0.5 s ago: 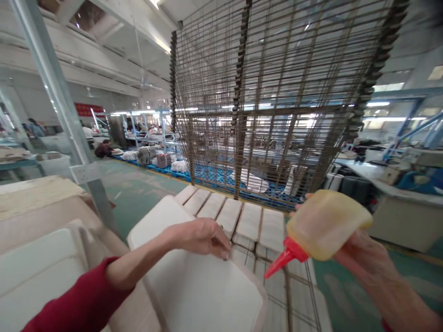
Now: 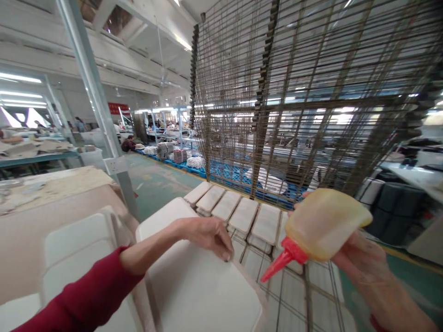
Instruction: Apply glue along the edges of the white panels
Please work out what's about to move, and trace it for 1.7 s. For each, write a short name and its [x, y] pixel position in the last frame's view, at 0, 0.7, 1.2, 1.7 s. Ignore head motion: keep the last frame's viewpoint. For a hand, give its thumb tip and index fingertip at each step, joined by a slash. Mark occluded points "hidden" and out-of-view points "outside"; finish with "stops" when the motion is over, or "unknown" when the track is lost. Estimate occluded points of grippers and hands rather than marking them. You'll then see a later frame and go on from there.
yellow glue bottle with red nozzle: hidden [258, 209] [260, 222] [251, 234]
white rounded panel: [195, 275] [166, 277] [155, 284] [140, 302]
left hand: [235, 264]/[233, 266] [200, 259]/[205, 261] [182, 265]/[195, 267] [172, 283]/[192, 281]

